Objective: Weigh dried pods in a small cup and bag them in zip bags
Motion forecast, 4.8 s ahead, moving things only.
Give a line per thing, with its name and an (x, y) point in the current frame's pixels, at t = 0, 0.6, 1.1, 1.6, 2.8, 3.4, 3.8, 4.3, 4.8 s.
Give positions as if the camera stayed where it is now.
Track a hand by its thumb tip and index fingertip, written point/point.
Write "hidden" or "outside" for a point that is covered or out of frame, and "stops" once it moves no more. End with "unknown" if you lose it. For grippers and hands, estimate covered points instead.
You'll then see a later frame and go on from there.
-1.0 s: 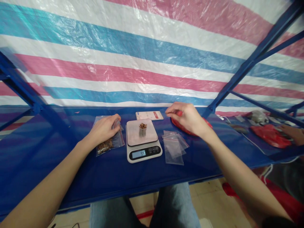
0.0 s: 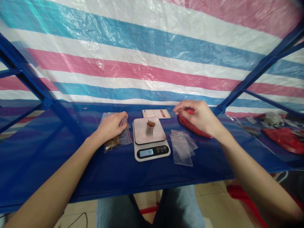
small clear plastic cup: (150, 128) (150, 128) (150, 128) (150, 128) (146, 122) (129, 118) (127, 116) (176, 116) (176, 125)
left hand: (126, 122)/(127, 120) (126, 121)/(127, 120) (126, 121)/(126, 120) (127, 123)/(128, 117) (132, 121)/(131, 121) (131, 122)/(131, 118) (132, 120)/(131, 116) (130, 115)/(127, 113) (130, 112)/(127, 110)
right hand: (180, 111)/(174, 113) (204, 127)/(199, 128) (197, 112)/(192, 114) unknown

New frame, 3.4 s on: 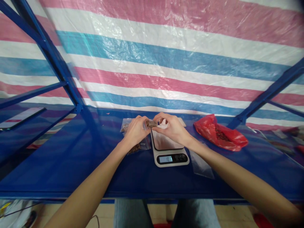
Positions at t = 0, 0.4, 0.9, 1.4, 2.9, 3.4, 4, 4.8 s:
small clear plastic cup: (151, 124) (151, 122) (194, 125) (193, 134) (190, 130) stops
clear zip bag: (144, 131) (144, 132) (141, 129) (142, 127) (157, 129) (175, 132) (175, 132) (179, 137)
left hand: (150, 128)/(150, 125) (151, 126)/(150, 123) (150, 121)/(147, 120) (150, 119)/(147, 117) (166, 116)/(158, 120) (174, 118)/(172, 125) (174, 120)/(172, 126) (182, 125)/(178, 131)
right hand: (153, 127)/(154, 123) (153, 123)/(147, 120) (196, 123)/(194, 122) (191, 133)/(191, 132) (214, 129)/(209, 128) (183, 119)/(183, 128) (183, 123)/(185, 131) (182, 125)/(179, 132)

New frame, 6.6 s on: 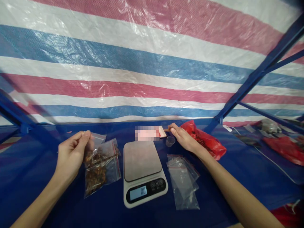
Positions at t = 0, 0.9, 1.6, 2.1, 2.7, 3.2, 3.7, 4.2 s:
clear zip bag: (93, 150) (94, 150) (94, 151) (99, 152) stops
left hand: (91, 133)/(90, 142) (93, 133)/(90, 146) (94, 134)/(92, 144) (103, 138)/(99, 144) (103, 141)/(102, 141) (106, 142)/(104, 142) stops
right hand: (171, 128)/(169, 133) (165, 135)/(161, 134) (162, 136)/(159, 130) (167, 131)/(166, 130) (167, 131)/(166, 132) (156, 127)/(154, 130) (139, 126)/(139, 131) (160, 122)/(158, 125)

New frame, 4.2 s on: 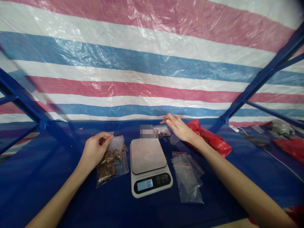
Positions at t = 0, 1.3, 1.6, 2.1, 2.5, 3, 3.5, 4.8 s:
left hand: (114, 137)/(112, 140) (113, 138)/(111, 139) (113, 138)/(112, 139) (113, 138)/(112, 139) (113, 138)/(112, 140) (113, 137)/(111, 140) (107, 135)/(105, 138) (114, 131)/(117, 130)
right hand: (165, 120)/(163, 124) (173, 126)/(168, 130) (172, 127)/(171, 131) (172, 126)/(170, 130) (172, 126)/(171, 129) (184, 118)/(182, 122) (207, 143)/(201, 142) (176, 134)/(175, 135)

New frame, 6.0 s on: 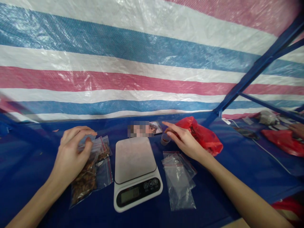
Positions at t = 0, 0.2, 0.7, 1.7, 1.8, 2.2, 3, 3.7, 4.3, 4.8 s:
left hand: (90, 138)/(96, 136) (87, 137)/(93, 136) (87, 136)/(92, 134) (89, 138)/(94, 135) (88, 138)/(94, 135) (82, 141)/(89, 137) (81, 141)/(88, 140) (76, 138)/(83, 138) (78, 138)/(84, 138) (79, 139)/(85, 138)
right hand: (169, 131)/(163, 122) (191, 126)/(185, 130) (188, 131)/(181, 130) (189, 132)/(179, 129) (189, 133)/(178, 130) (189, 136)/(177, 130) (189, 136)/(179, 132) (196, 123)/(191, 122) (173, 134)/(170, 132) (167, 136)/(163, 136)

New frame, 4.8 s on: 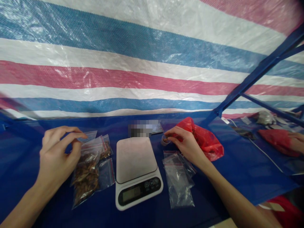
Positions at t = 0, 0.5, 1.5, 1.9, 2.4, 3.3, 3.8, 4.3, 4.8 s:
right hand: (168, 137)/(164, 136) (168, 138)/(163, 138) (164, 135)/(163, 135) (166, 132)/(164, 133) (168, 132)/(164, 129) (190, 136)/(179, 130) (186, 134)/(176, 132) (195, 121)/(189, 122) (163, 133)/(159, 134)

